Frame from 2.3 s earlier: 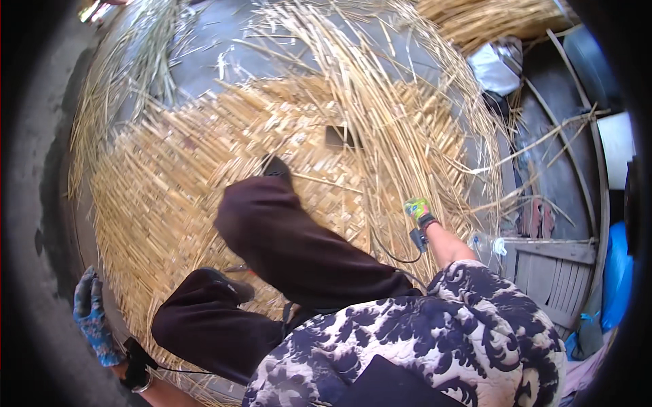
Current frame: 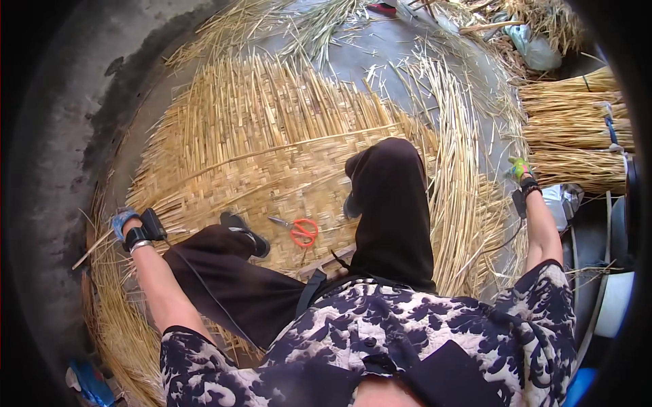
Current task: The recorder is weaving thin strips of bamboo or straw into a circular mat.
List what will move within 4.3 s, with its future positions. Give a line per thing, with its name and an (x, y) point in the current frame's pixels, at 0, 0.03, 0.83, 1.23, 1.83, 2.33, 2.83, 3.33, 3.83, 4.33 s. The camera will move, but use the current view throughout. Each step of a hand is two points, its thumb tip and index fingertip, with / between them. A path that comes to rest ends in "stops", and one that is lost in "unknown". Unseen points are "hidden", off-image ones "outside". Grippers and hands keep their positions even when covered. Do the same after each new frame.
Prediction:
long flat reed strip: (267, 151) (268, 150) (233, 137) (205, 128) (219, 99) (185, 94) (171, 109) (185, 118) (221, 118) (221, 111)
left hand: (127, 211)/(124, 213) (128, 209)/(126, 211) (157, 146)/(165, 147) (141, 142)/(149, 141) (150, 124)/(158, 114) (207, 99)/(211, 95) (214, 117)/(209, 114) (220, 121)/(220, 116) (216, 114)/(218, 115) (224, 110)/(225, 106)
right hand: (504, 165)/(504, 153) (500, 162)/(501, 151) (371, 287)/(312, 244) (404, 243)/(349, 213) (337, 81)/(311, 80) (273, 98)/(264, 103) (245, 111)/(239, 115) (243, 111)/(239, 115) (239, 112)/(232, 112) (241, 112)/(235, 108)

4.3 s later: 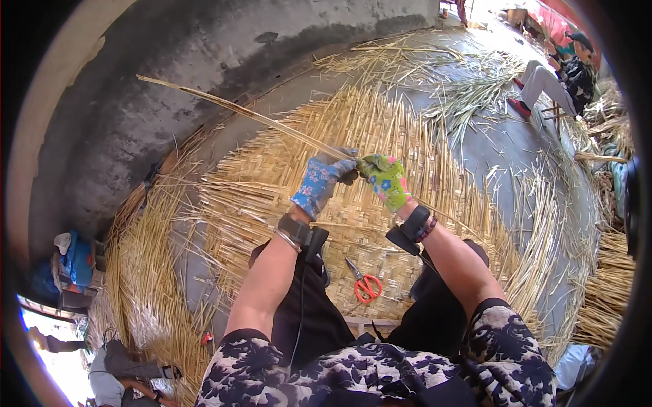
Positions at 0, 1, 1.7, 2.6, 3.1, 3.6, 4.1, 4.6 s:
long flat reed strip: (346, 157) (356, 164) (341, 161) (352, 169) (346, 167) (354, 165) (356, 166) (350, 164)
left hand: (351, 160)/(354, 155) (349, 149)/(347, 144) (327, 144)/(331, 144) (306, 133)/(309, 130) (293, 127)/(294, 120) (352, 158)/(349, 152) (347, 159)/(351, 150) (346, 151)/(344, 142)
right hand: (364, 167)/(360, 159) (366, 167)/(362, 163) (358, 168)/(351, 151) (390, 175)/(378, 171) (380, 189)/(374, 182) (367, 175)/(361, 168) (376, 167)/(370, 163) (366, 163)/(359, 158)

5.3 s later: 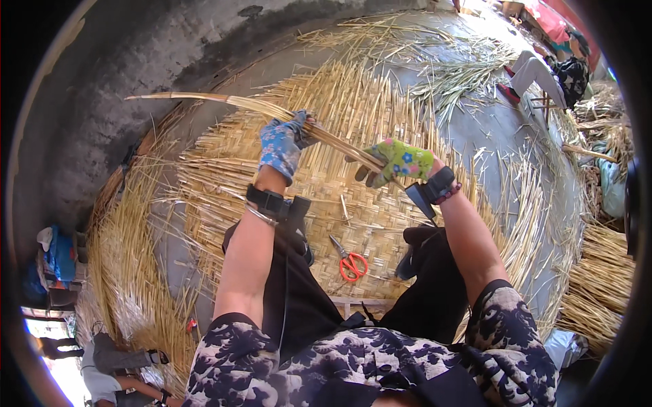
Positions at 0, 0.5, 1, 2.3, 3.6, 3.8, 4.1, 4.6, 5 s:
long flat reed strip: (341, 146) (327, 138) (329, 136) (348, 199) (348, 199) (348, 199) (329, 172) (310, 168) (314, 169)
left hand: (300, 113)/(306, 114) (317, 121)/(321, 122) (304, 112)/(307, 108) (323, 142)/(320, 138) (329, 144)/(338, 152) (320, 147)/(324, 145) (279, 138)/(283, 138) (280, 154)/(284, 153) (306, 163)/(304, 161)
right hand: (378, 148)/(358, 156) (358, 140)/(345, 129) (342, 156)/(334, 137) (357, 174)/(358, 173) (356, 161)/(353, 156) (355, 173)/(356, 173) (355, 186)/(358, 188) (365, 194)/(366, 194) (363, 185)/(363, 187)

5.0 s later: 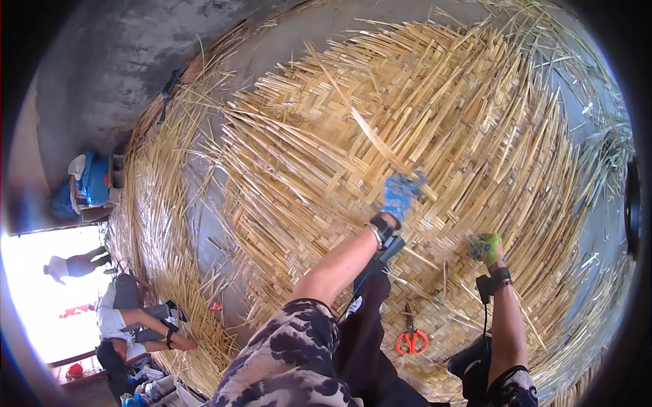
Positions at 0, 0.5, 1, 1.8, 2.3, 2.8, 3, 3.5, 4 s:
long flat reed strip: (426, 190) (432, 198) (438, 214) (416, 199) (416, 199) (416, 199) (409, 181) (383, 172) (385, 183)
left hand: (420, 183)/(419, 178) (423, 183)/(423, 182) (419, 196)/(418, 192) (426, 146)/(426, 123) (413, 170)/(419, 161) (421, 186)/(419, 170) (386, 141)/(387, 132) (332, 138)/(335, 135) (371, 139)/(362, 129)
right hand: (475, 238)/(474, 241) (469, 245)/(472, 237) (468, 237)/(474, 233) (423, 198)/(425, 193) (430, 195)/(432, 188) (423, 193)/(423, 186) (418, 195)/(418, 186) (407, 184)/(405, 170) (395, 181)/(399, 178)

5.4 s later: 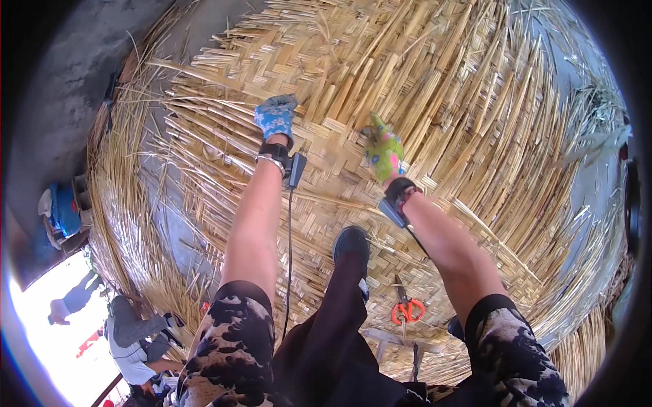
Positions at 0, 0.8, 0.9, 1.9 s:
long flat reed strip: (341, 128) (381, 164) stops
left hand: (296, 102)/(292, 97) (359, 153)/(361, 130) (359, 152)/(359, 132) (466, 193)/(459, 183)
right hand: (365, 144)/(370, 119) (389, 207)/(393, 186) (399, 210)/(403, 190) (507, 216)/(508, 210)

